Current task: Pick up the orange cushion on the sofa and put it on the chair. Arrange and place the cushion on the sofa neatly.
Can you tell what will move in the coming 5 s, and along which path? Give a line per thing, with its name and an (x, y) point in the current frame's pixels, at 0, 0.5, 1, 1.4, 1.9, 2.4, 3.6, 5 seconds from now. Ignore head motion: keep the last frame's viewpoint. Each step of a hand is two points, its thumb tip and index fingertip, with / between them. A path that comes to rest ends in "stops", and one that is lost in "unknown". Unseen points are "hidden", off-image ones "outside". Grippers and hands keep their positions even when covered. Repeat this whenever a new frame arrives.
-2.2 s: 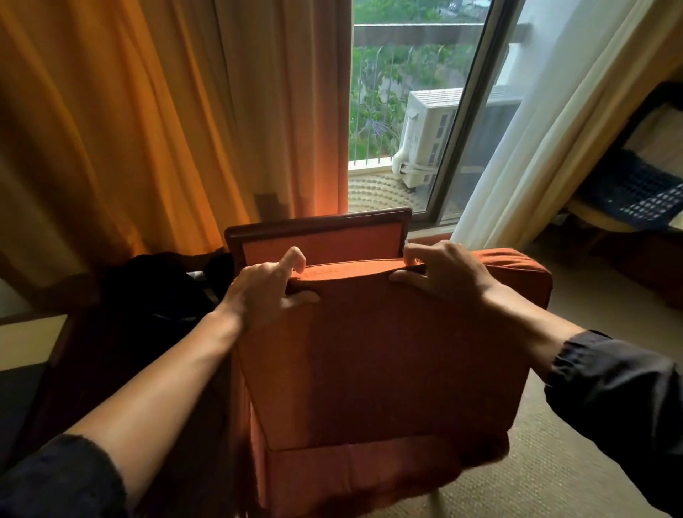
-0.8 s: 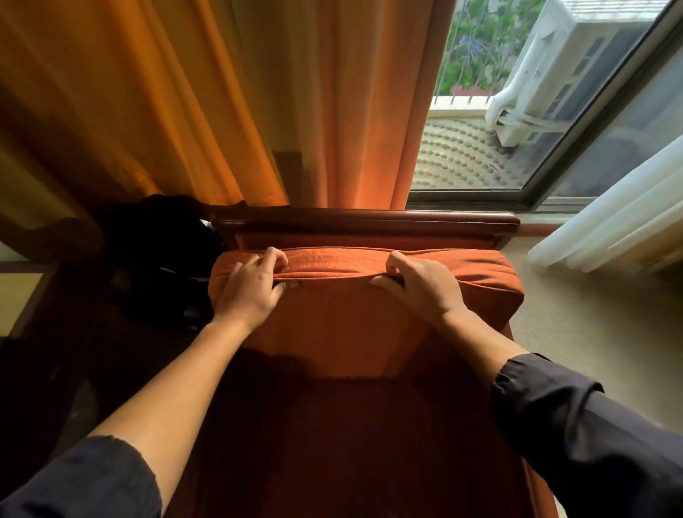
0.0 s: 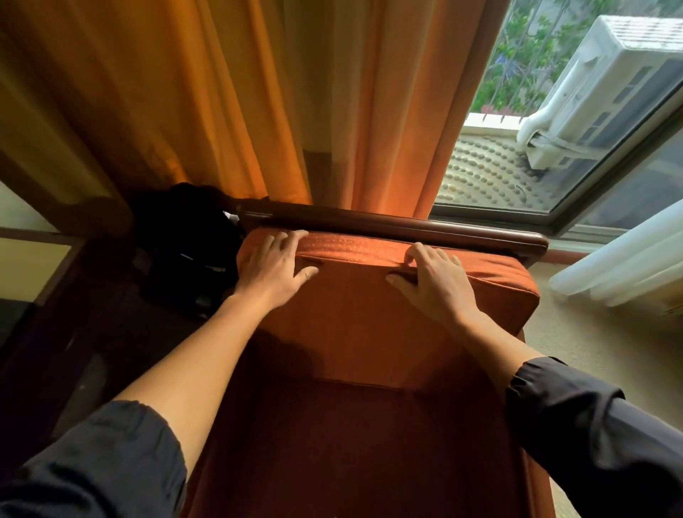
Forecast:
orange back cushion: (379, 308) (371, 345) (371, 345) hidden hidden hidden hidden hidden
left hand: (315, 265)/(302, 231) (163, 395)/(153, 350) outside unknown
right hand: (389, 274)/(408, 259) (230, 378)/(245, 335) outside unknown

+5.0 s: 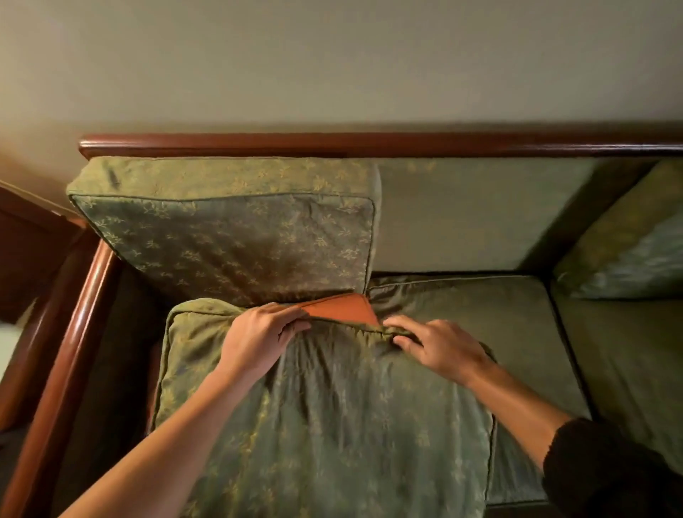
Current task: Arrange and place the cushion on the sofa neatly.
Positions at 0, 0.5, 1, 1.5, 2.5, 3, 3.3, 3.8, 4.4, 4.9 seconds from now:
green patterned cushion: (331, 422) (508, 375) (530, 211) (470, 238) (480, 233) (468, 229) stops
left hand: (308, 319)/(305, 316) (535, 266)/(516, 262) (577, 163)/(574, 150) (486, 186)/(491, 169) (453, 238)/(456, 204) (308, 346)/(294, 318) (262, 362)/(249, 340) (255, 327)/(243, 314) (253, 349)/(238, 324) (295, 502)/(276, 454)
right hand: (391, 339)/(383, 317) (634, 275)/(604, 257) (680, 163)/(672, 151) (572, 178)/(568, 174) (524, 224)/(543, 185) (389, 339)/(387, 309) (329, 356)/(332, 330) (288, 318)/(299, 301) (291, 358)/(292, 325) (341, 497)/(324, 463)

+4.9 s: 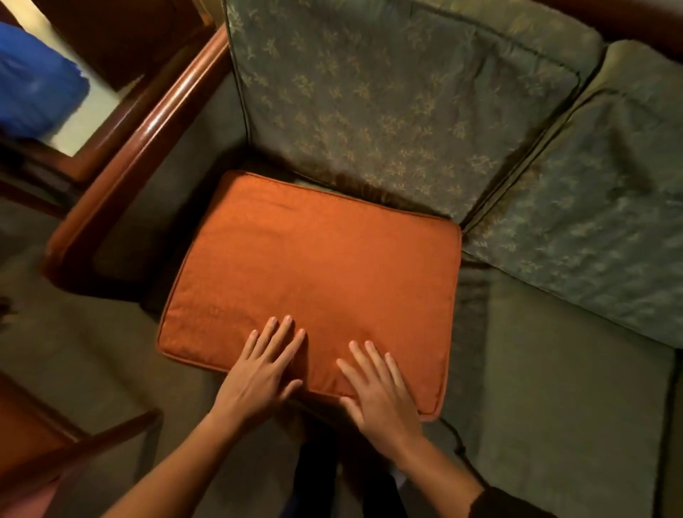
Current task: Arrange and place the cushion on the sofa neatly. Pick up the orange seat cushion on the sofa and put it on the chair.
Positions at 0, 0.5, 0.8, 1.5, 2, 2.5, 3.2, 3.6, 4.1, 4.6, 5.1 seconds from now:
orange back cushion: (318, 286) (313, 286) (307, 295) (328, 214) (350, 163) (356, 172) (201, 435) outside hidden hidden hidden
left hand: (299, 382)/(299, 330) (265, 386)/(289, 350) (252, 388)/(281, 357) (303, 145)/(304, 155) (353, 111)/(360, 47) (308, 129)/(338, 72) outside/(1, 331) unknown
right hand: (344, 404)/(341, 365) (353, 408)/(346, 395) (354, 412)/(350, 389) (452, 182)/(443, 160) (418, 164)/(437, 93) (441, 143)/(436, 102) (229, 351)/(203, 285) unknown

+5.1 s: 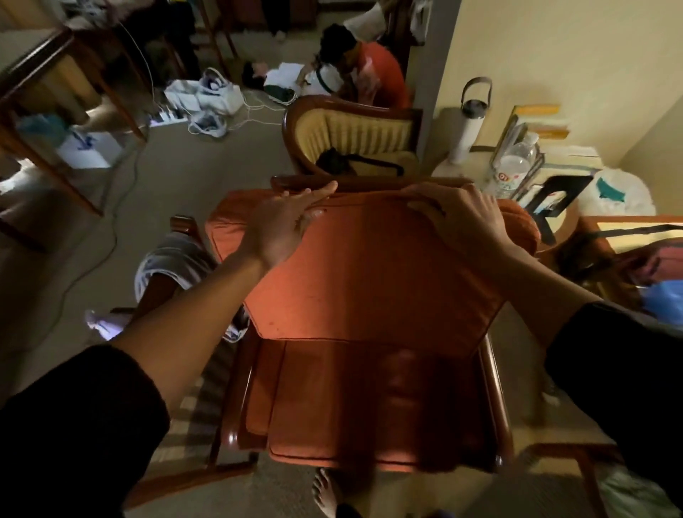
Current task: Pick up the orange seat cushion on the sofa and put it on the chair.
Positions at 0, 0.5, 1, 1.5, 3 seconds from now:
orange back cushion: (371, 272) (369, 205) (370, 221) (370, 220) (364, 231)
left hand: (318, 210)/(330, 181) (334, 191)/(345, 165) (347, 210)/(347, 185) (349, 204)/(342, 184) (346, 228)/(340, 204)
right hand: (415, 195)/(404, 184) (404, 170)/(397, 163) (397, 198)/(393, 185) (394, 197)/(396, 183) (398, 230)/(410, 208)

